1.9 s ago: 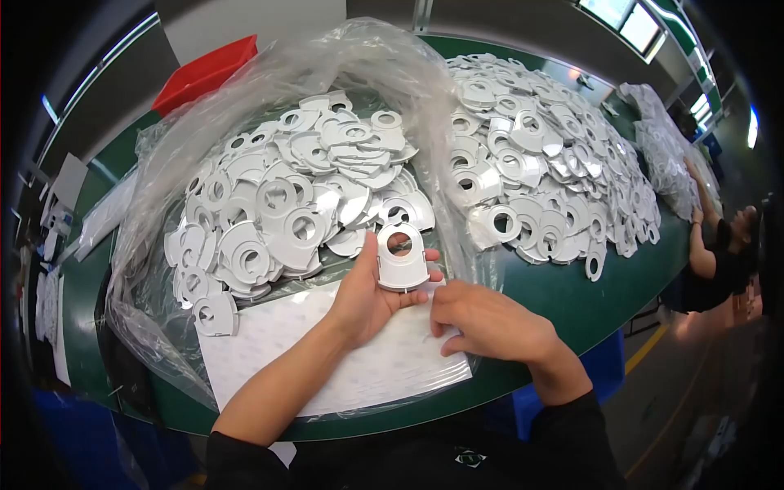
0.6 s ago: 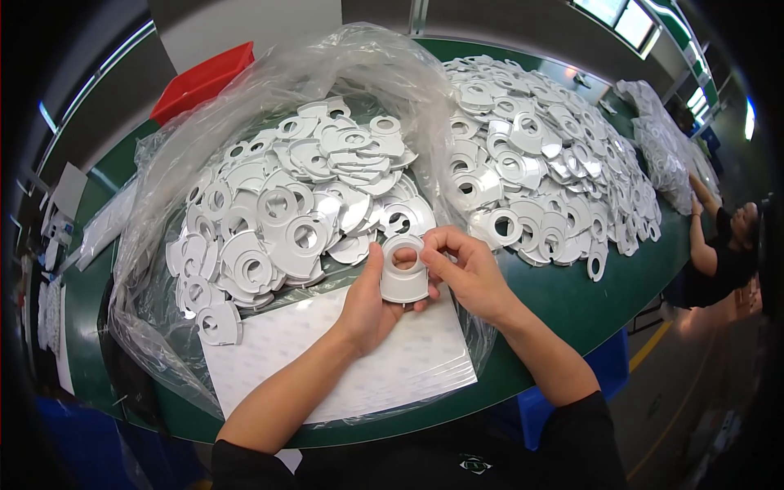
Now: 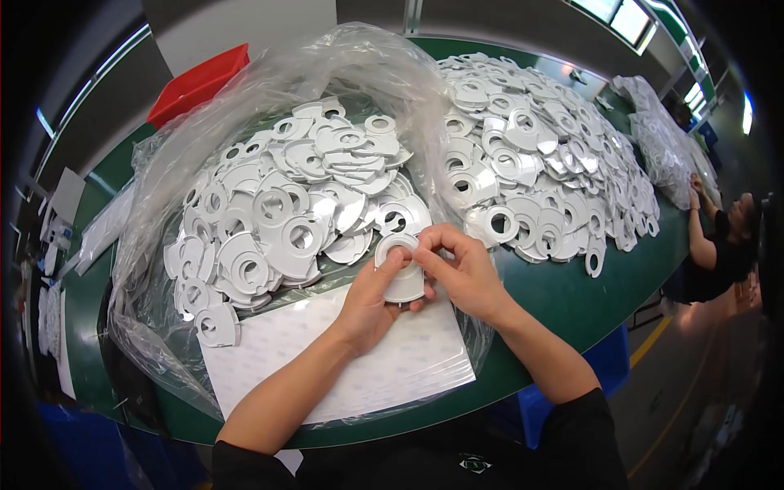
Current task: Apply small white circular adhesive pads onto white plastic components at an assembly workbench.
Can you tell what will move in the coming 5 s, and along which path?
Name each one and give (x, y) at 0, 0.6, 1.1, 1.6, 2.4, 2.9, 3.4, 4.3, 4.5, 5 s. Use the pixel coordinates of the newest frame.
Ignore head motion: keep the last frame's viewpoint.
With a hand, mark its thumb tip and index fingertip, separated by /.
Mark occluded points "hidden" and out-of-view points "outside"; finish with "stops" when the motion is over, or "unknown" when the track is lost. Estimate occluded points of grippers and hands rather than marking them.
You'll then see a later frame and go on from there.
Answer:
white plastic plate with round hole: (402, 272) (401, 273) (414, 285) (408, 282) hidden hidden hidden hidden hidden hidden
white plastic plate with round hole: (295, 247) (295, 247) (295, 247) (295, 247) (295, 247) (299, 251) (369, 245) (388, 261) stops
thin white adhesive ring: (398, 255) (399, 258) (413, 268) (412, 267) hidden hidden hidden hidden hidden hidden
left hand: (388, 244)/(416, 262) (406, 263)/(417, 259) (413, 262)/(438, 271) (355, 236)/(425, 270) (269, 186)/(289, 168) (300, 261)/(288, 227) (352, 220)/(374, 217) (347, 227)/(407, 242) stops
right hand: (417, 255)/(417, 259) (424, 252)/(419, 248) (423, 255)/(438, 267) (423, 275)/(444, 264) (519, 187)/(517, 171) (409, 285)/(409, 274) (410, 339)/(405, 313) (421, 238)/(426, 226) (409, 245)/(416, 232) (408, 245)/(416, 236)

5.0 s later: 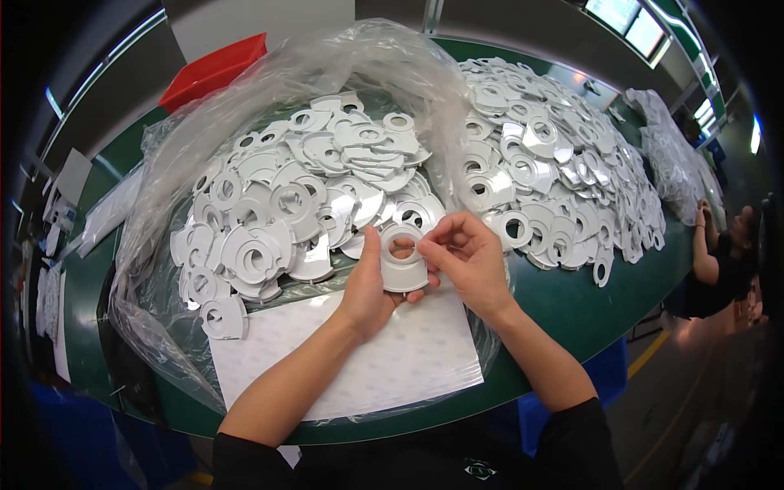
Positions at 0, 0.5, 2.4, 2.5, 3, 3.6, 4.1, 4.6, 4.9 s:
white plastic plate with round hole: (403, 261) (402, 262) (416, 275) (413, 274) (441, 266) hidden hidden hidden hidden
white plastic plate with round hole: (294, 211) (294, 211) (294, 211) (294, 211) (294, 211) (296, 208) (294, 199) (418, 259) (411, 266)
thin white adhesive ring: (402, 246) (402, 247) (419, 260) (417, 259) (443, 250) hidden hidden hidden hidden
left hand: (364, 223)/(419, 245) (359, 222)/(416, 247) (368, 230)/(415, 227) (365, 225)/(412, 227) (424, 229)/(423, 227) (304, 215)/(280, 203) (298, 198)/(277, 167) (409, 241)/(428, 232) (374, 232)/(429, 245)
right hand: (424, 245)/(432, 236) (424, 247)/(432, 241) (422, 271)/(445, 256) (429, 271)/(439, 253) (453, 226)/(456, 240) (422, 326)/(415, 298) (430, 366)/(423, 344) (445, 367)/(445, 355) (472, 245)/(472, 247)

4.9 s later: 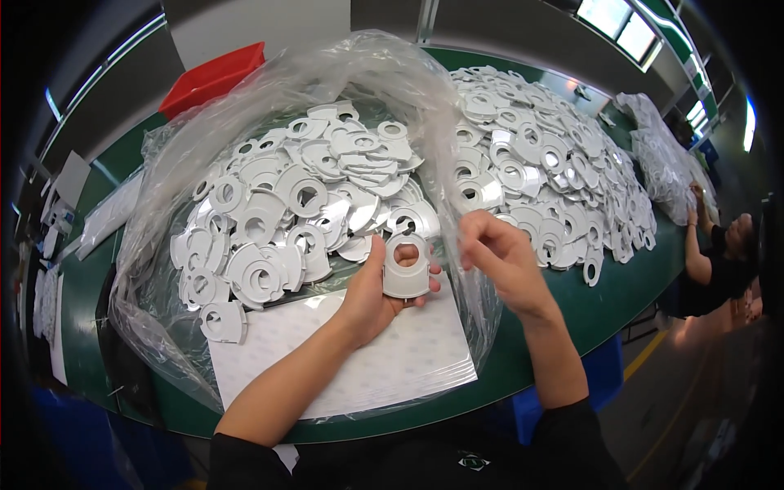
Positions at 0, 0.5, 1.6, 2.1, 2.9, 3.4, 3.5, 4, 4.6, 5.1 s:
white plastic plate with round hole: (405, 268) (405, 268) (405, 269) (404, 271) (414, 280) (410, 281) (411, 282) (547, 137) hidden hidden
white plastic plate with round hole: (301, 190) (301, 190) (301, 190) (301, 190) (301, 190) (301, 190) (301, 190) (301, 190) (297, 197) (353, 265)
thin white adhesive ring: (456, 251) (407, 254) (402, 255) (401, 256) (417, 266) (415, 266) (416, 267) hidden hidden hidden
left hand: (370, 235)/(423, 248) (374, 236)/(426, 252) (392, 242)/(421, 256) (410, 261)/(413, 260) (385, 241)/(437, 267) (360, 229)/(429, 271) (362, 228)/(430, 270) (390, 229)/(388, 205) (299, 207)/(306, 186) (360, 243)/(368, 245)
right hand: (464, 245)/(464, 247) (427, 254)/(426, 256) (422, 255)/(424, 259) (419, 259)/(421, 257) (422, 254)/(439, 262) (431, 271)/(446, 264) (433, 268)/(445, 263) (562, 184)/(558, 168) (406, 313)/(409, 285) (407, 320)/(411, 295)

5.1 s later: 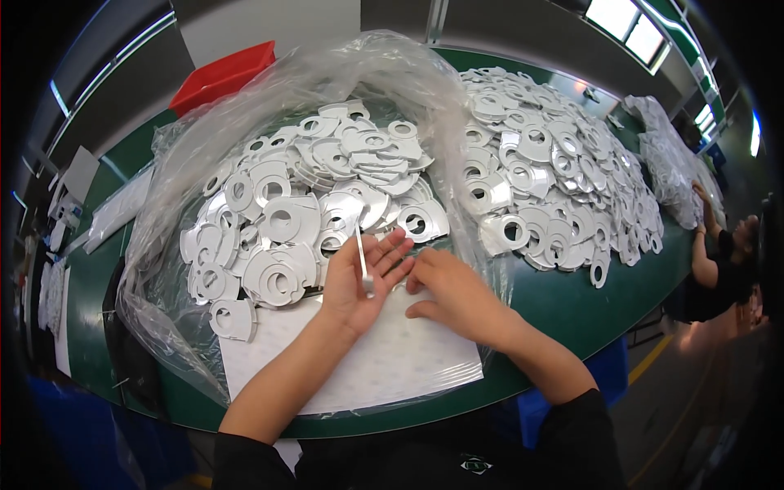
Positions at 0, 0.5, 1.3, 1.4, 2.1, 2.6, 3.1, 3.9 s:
white plastic plate with round hole: (364, 261) (374, 262) (407, 261) (406, 262) stops
left hand: (371, 239)/(379, 242) (377, 237)/(387, 248) (366, 232)/(416, 240) (369, 232)/(421, 240) (370, 232)/(421, 249) (369, 233)/(420, 248) (377, 233)/(417, 251) (410, 255)/(419, 244)
right hand: (416, 317)/(420, 292) (431, 339)/(425, 330) (432, 250)/(436, 236) (431, 249)/(433, 237) (428, 252)/(434, 243) (426, 251)/(433, 244) (427, 252)/(433, 246) (444, 246)/(444, 227)

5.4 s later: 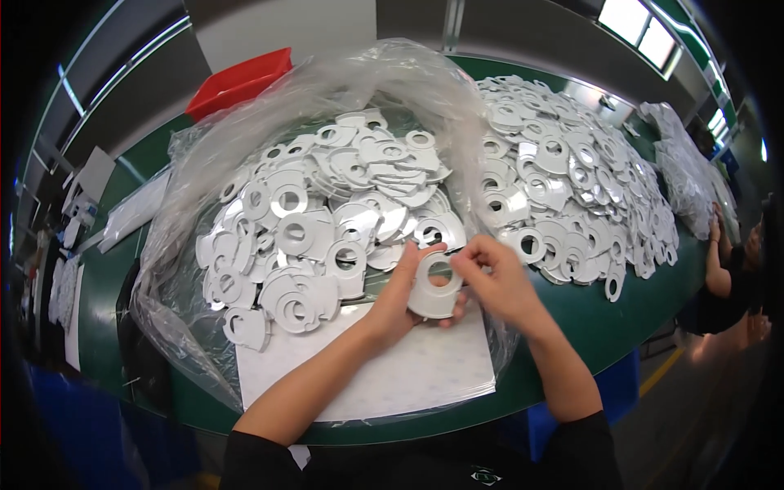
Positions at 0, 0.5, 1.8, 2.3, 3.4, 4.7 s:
white plastic plate with round hole: (347, 269) (332, 271) (423, 276) (423, 282) stops
thin white adhesive ring: hidden hidden (435, 361) (423, 268) stops
left hand: (405, 239)/(447, 249) (355, 279)/(332, 249) (380, 239)/(434, 253) (390, 248)/(444, 267) (388, 244)/(442, 266) (422, 277)/(431, 258)
right hand: (456, 260)/(461, 268) (442, 277)/(440, 261) (459, 344)/(452, 300) (443, 268)/(453, 244) (442, 266)/(448, 249) (461, 263)/(455, 245)

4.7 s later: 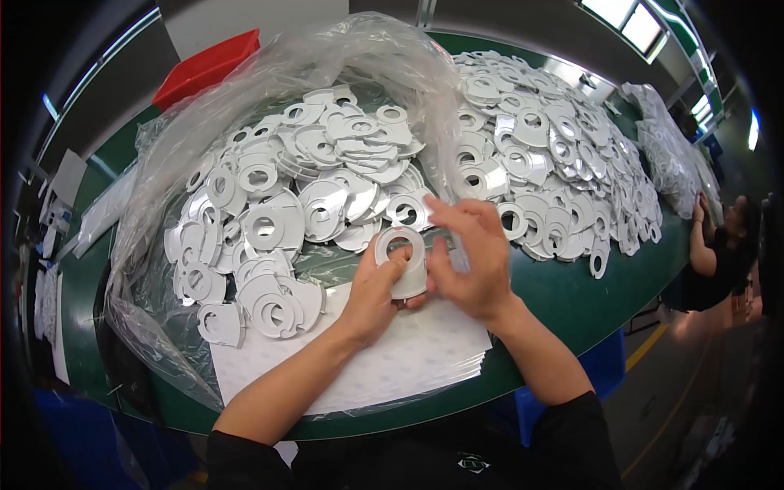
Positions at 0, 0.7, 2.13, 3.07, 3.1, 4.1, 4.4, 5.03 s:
white plastic plate with round hole: (402, 263) (418, 276) (410, 269) (410, 261) (420, 255) hidden hidden hidden
white plastic plate with round hole: (322, 208) (322, 208) (322, 208) (322, 208) (322, 208) (330, 198) (335, 186) (377, 216)
thin white adhesive ring: (399, 249) (418, 261) (411, 254) (411, 246) (422, 239) hidden hidden hidden
left hand: (401, 257)/(411, 236) (424, 269)/(429, 233) (360, 226)/(418, 221) (366, 221)/(425, 223) (373, 222)/(428, 224) (340, 228)/(328, 220) (328, 206)/(318, 203) (374, 212)/(365, 187)
right hand: (443, 242)/(436, 222) (432, 244)/(435, 253) (437, 251)/(429, 240) (436, 235)/(433, 229) (445, 227)/(440, 224) (396, 301)/(397, 286) (402, 278)/(404, 261) (399, 305)/(404, 280)

